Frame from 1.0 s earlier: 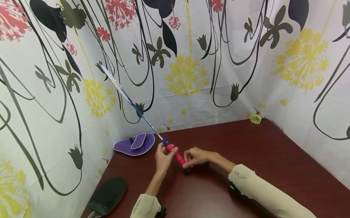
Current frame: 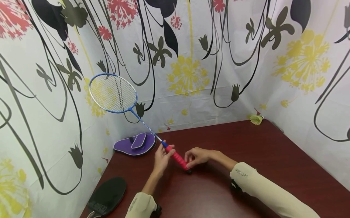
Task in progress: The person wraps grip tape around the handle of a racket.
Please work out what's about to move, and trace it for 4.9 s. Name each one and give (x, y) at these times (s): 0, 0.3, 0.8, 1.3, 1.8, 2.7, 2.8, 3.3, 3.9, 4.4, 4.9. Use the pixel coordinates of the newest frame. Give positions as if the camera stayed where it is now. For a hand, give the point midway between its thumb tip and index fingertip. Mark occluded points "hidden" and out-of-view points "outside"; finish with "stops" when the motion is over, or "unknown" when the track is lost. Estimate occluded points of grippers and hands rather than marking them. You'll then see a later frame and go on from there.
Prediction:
blue badminton racket: (137, 116) (141, 111) (142, 108) (142, 110) (143, 108) (146, 107) (146, 106) (143, 108) (140, 109) (138, 114) (137, 113)

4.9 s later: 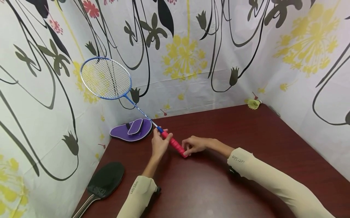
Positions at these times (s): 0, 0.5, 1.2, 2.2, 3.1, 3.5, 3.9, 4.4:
pink grip tape: (176, 145) (175, 146) (175, 147) (174, 147) (172, 149) (171, 150) stops
left hand: (170, 130) (169, 130) (169, 131) (170, 131) (166, 133) (165, 134) stops
right hand: (187, 153) (187, 154) (187, 154) (186, 156) (183, 157) (182, 159) stops

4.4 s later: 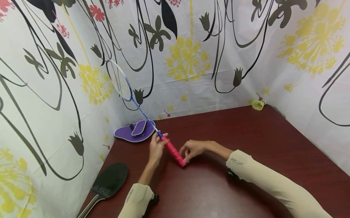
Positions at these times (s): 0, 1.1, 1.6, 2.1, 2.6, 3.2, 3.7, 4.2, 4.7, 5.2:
blue badminton racket: (137, 105) (140, 102) (136, 106) (133, 110) (134, 108) (134, 106) (136, 110) (147, 118) (171, 122) (189, 121)
pink grip tape: (174, 153) (180, 150) (182, 149) (183, 148) (183, 150) (182, 150) (188, 147) (204, 138) (226, 131) (246, 126)
left hand: (167, 136) (173, 133) (172, 132) (173, 134) (173, 134) (173, 134) (178, 133) (185, 133) (162, 134) (131, 128)
right hand: (185, 161) (191, 160) (195, 156) (196, 155) (193, 159) (193, 158) (189, 149) (204, 139) (227, 132) (248, 127)

